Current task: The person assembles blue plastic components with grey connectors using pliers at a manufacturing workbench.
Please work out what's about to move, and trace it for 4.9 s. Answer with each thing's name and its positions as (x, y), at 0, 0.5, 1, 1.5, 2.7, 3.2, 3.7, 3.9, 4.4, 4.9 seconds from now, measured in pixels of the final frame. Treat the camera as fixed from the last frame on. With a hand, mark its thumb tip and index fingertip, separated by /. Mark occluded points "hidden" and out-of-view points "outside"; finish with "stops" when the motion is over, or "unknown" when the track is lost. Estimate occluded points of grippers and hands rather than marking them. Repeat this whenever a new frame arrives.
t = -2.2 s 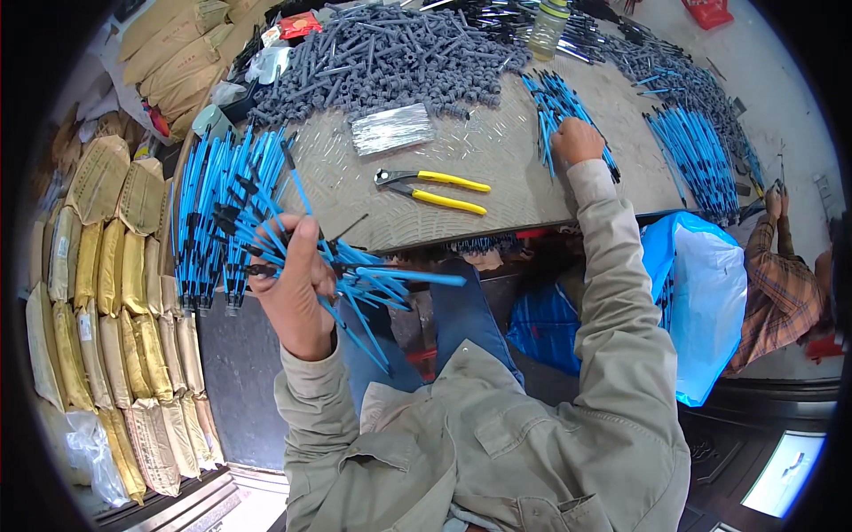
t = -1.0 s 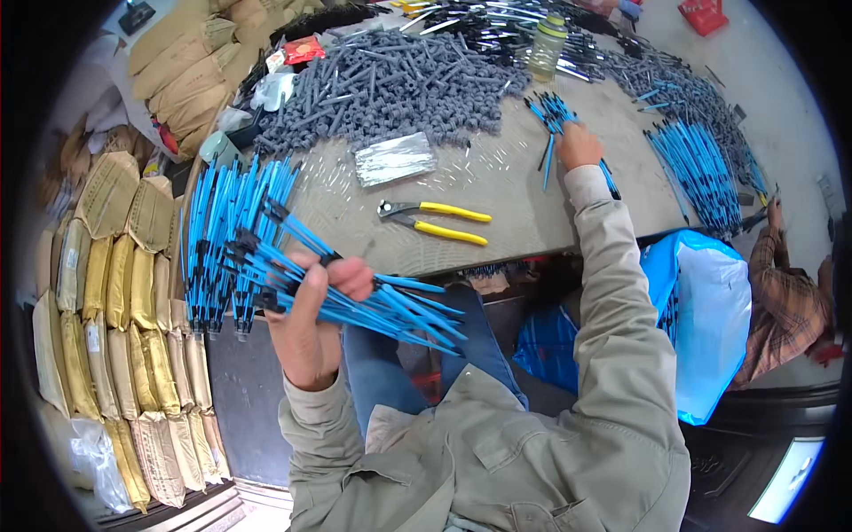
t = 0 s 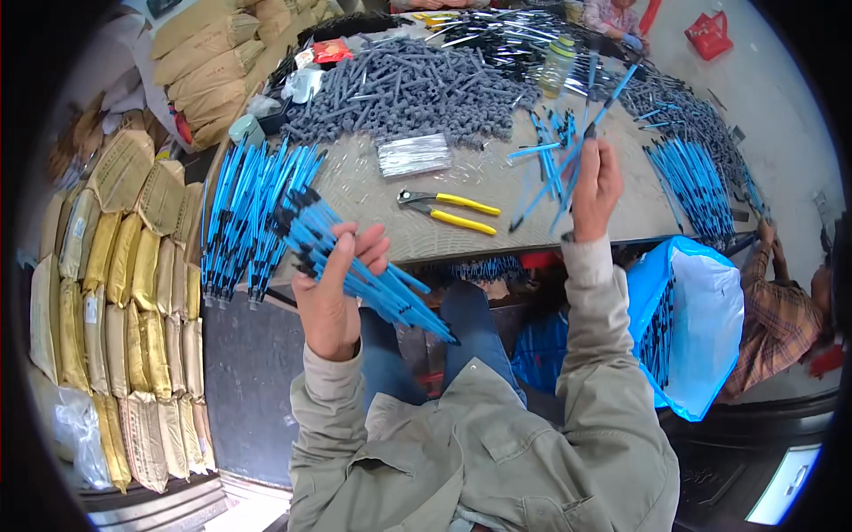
bundle of blue and black ribs: (362, 270) (386, 268) (392, 279) (424, 288) (383, 278) (322, 320) (369, 369) (385, 284) (370, 255) (379, 248)
blue rib with black joints: (586, 136) (417, 254) hidden hidden hidden hidden hidden hidden hidden hidden
thin metal wire: hidden hidden hidden hidden hidden hidden hidden hidden (411, 152) (409, 169)
left hand: (346, 238)/(352, 225) (377, 230)/(384, 219) (422, 293)/(424, 276) (447, 312)/(445, 289) (419, 286)/(423, 266) (382, 340)/(394, 292) (378, 370)/(400, 374) (399, 310)/(411, 298) (394, 274)/(398, 261) (395, 264)/(399, 256)
right hand: (588, 145)/(574, 146) (438, 270)/(440, 261) (450, 292)/(453, 260) (417, 301)/(412, 285) (435, 295)/(372, 313) (429, 386)/(381, 347) (433, 251)/(358, 263) (432, 181)/(399, 193) (416, 156)/(420, 154) (440, 183)/(442, 167)

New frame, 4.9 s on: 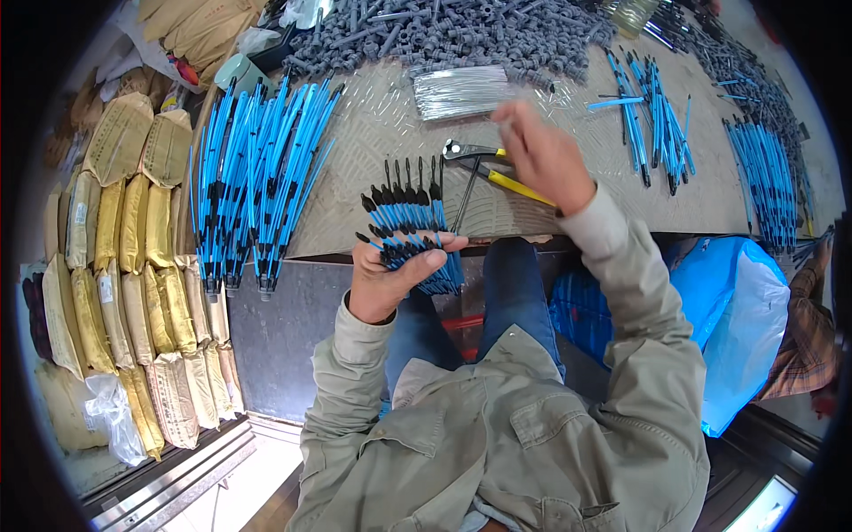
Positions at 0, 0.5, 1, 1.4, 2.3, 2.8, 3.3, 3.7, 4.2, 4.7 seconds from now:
thin metal wire: (453, 113) (452, 154) (451, 224) (451, 226) (434, 223) (433, 220) (431, 226) (423, 226) (411, 227) (412, 223)
left hand: (438, 258)/(443, 244) (435, 254)/(445, 234) (425, 254)/(438, 231) (424, 252)/(434, 225) (423, 252)/(424, 234) (432, 255)/(442, 227) (430, 255)/(440, 229) (418, 251)/(433, 227) (424, 258)/(432, 234) (429, 262)/(438, 238)
right hand: (496, 135)/(499, 114) (511, 197)/(502, 175) (482, 230)/(456, 217) (485, 229)/(460, 217) (464, 228)/(449, 215) (465, 221)/(446, 210) (464, 233)/(449, 213) (466, 229)/(446, 213) (457, 238)/(430, 218) (460, 227)/(427, 212)

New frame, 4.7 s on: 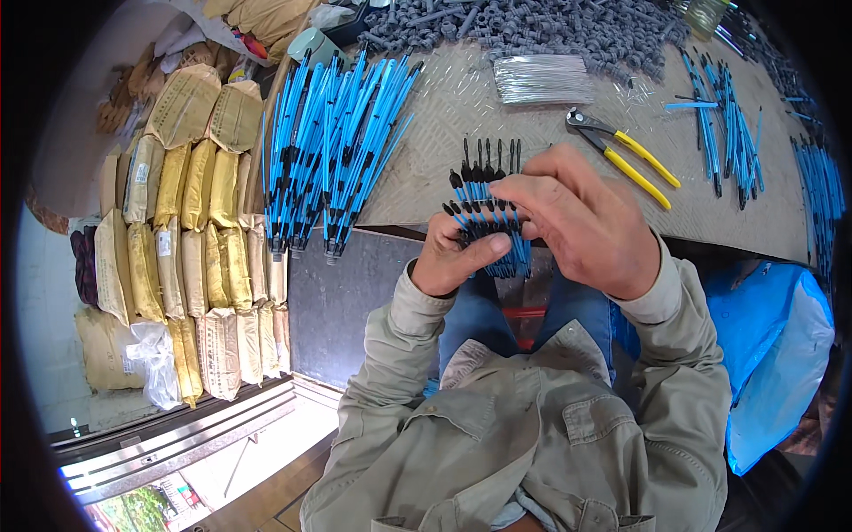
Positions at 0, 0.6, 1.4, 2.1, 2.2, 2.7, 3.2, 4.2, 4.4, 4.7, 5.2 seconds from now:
thin metal wire: (493, 201) (479, 207) (476, 212) (470, 212) (473, 211) (474, 210) (472, 204) (476, 209) (476, 210) (482, 212) (486, 218)
thin metal wire: hidden hidden (538, 74) (538, 168) (533, 169) (524, 165) (529, 169) (518, 169) (516, 168) (501, 168) (492, 172)
left hand: (504, 243)/(515, 220) (515, 252)/(521, 224) (521, 249)/(530, 227) (516, 243)/(523, 220) (517, 243)/(524, 222) (517, 244)/(523, 222) (515, 241)/(521, 222) (516, 245)/(523, 224) (516, 247)/(523, 220) (519, 246)/(526, 221) (520, 257)/(531, 229)
right hand: (538, 211)/(508, 191) (527, 216)/(490, 195) (541, 65)/(540, 61) (556, 174)/(553, 164) (556, 176)/(549, 164) (548, 170)/(540, 155) (540, 178)/(520, 171) (526, 176)/(523, 172) (520, 180)/(523, 169) (507, 183)/(509, 166) (501, 187)/(500, 171)

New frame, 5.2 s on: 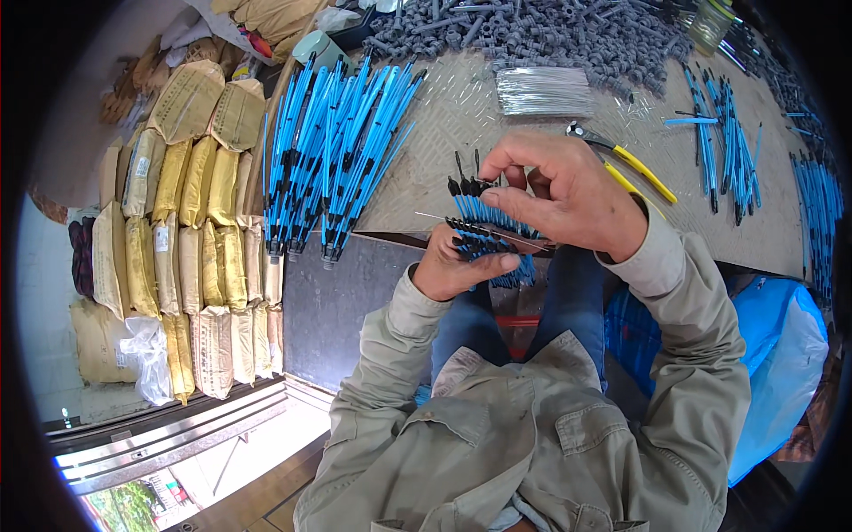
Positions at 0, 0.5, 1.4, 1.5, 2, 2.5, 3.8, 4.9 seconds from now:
bundle of blue and black ribs: (485, 223) (483, 230) (475, 236) (475, 238) (472, 243) hidden (499, 224) (494, 253)
thin metal wire: (482, 229) (477, 236) (479, 253) (478, 255) (473, 255) hidden (493, 258) (497, 323)
thin metal wire: (490, 184) (481, 190) hidden hidden hidden hidden (495, 205) (505, 275)
left hand: (515, 268)/(526, 240) (513, 271)/(523, 242) (511, 282)/(523, 259) stops
right hand: (498, 199)/(498, 183) (490, 201)/(492, 186) (486, 212)/(481, 196) (487, 213)/(483, 199) (482, 216)/(485, 199) (466, 233)/(476, 206) (539, 235)/(509, 190) unknown

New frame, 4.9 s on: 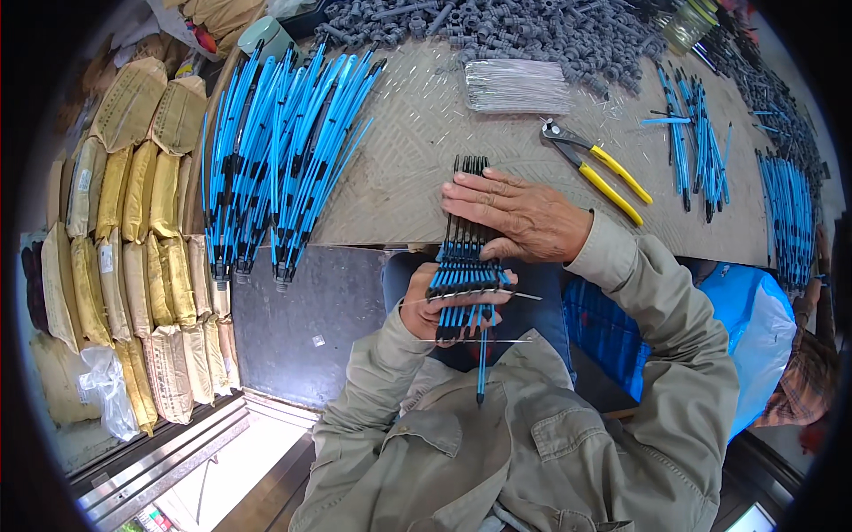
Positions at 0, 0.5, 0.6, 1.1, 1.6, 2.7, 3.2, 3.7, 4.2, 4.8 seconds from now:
bundle of blue and black ribs: (469, 266) (465, 267) (471, 268) (462, 266) (457, 265) (461, 272) (464, 275) (462, 283) (475, 275) (476, 276)
thin metal wire: (477, 340) (468, 340) (472, 341) (465, 335) (454, 333) (473, 308) (456, 292) (478, 295) (482, 314) (481, 324)
thin metal wire: (482, 289) (466, 291) (475, 293) (447, 277) (447, 283) (455, 273) (455, 265) (463, 269) (476, 301) (474, 308)
thin metal wire: hidden hidden hidden hidden hidden hidden hidden hidden (520, 84) (509, 169)
left hand: (457, 283)/(489, 271) (472, 315)/(493, 283) (479, 317)/(500, 287) (477, 319)/(493, 291) (456, 301)/(485, 271) (476, 335)/(497, 279) (416, 365)/(430, 278) (436, 292)/(488, 219) (456, 250)/(503, 223) (455, 250)/(502, 222)

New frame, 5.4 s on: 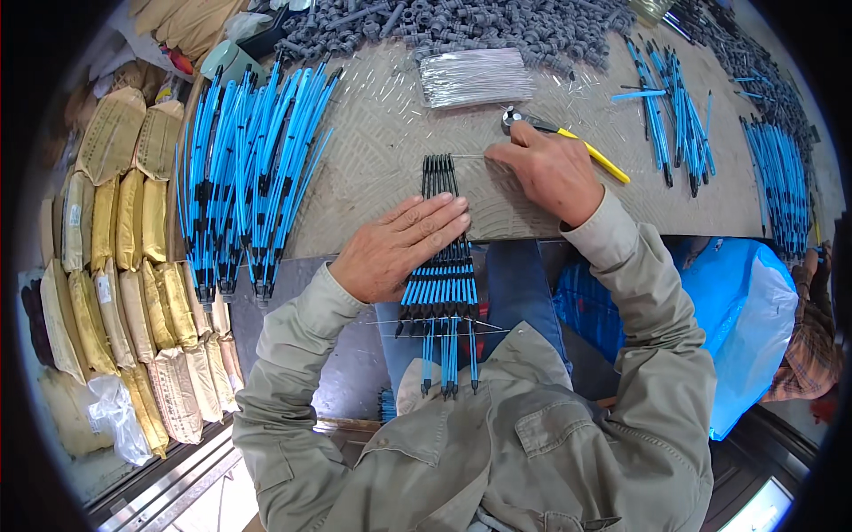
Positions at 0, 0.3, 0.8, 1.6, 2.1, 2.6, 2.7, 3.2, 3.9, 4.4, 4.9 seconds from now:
bundle of blue and black ribs: (441, 277) (444, 278) (448, 277) (453, 275) (450, 276) (442, 293) (442, 295) (463, 248) (543, 313) (529, 328) (529, 319)
thin metal wire: (446, 334) (449, 328) (463, 329) (474, 323) (475, 304) hidden hidden hidden hidden hidden hidden
thin metal wire: (439, 319) (440, 315) (452, 312) (468, 301) (466, 287) (457, 237) (459, 231) (464, 204) (584, 243) hidden hidden
thin metal wire: (477, 156) (472, 154) (472, 151) (458, 154) (434, 155) (420, 180) (423, 178) (436, 156) hidden hidden hidden
left hand: (410, 265)/(466, 216) (408, 267)/(465, 215) (422, 251)/(471, 215) (432, 271)/(473, 217) (451, 296)/(476, 215) (457, 274)/(467, 205) (462, 272)/(468, 197) (471, 257)/(466, 206) (538, 320)/(540, 262) (415, 193)/(428, 197) (432, 52)/(416, 45)
right hand: (514, 159)/(499, 154) (509, 153)/(493, 150) (513, 149)/(497, 145) (487, 147)/(484, 143) (519, 362)/(494, 321) (443, 306)/(447, 295) (444, 306)/(450, 295) (514, 273)/(545, 220) (508, 319)/(483, 294) (515, 307)/(500, 298) (514, 317)/(499, 311)

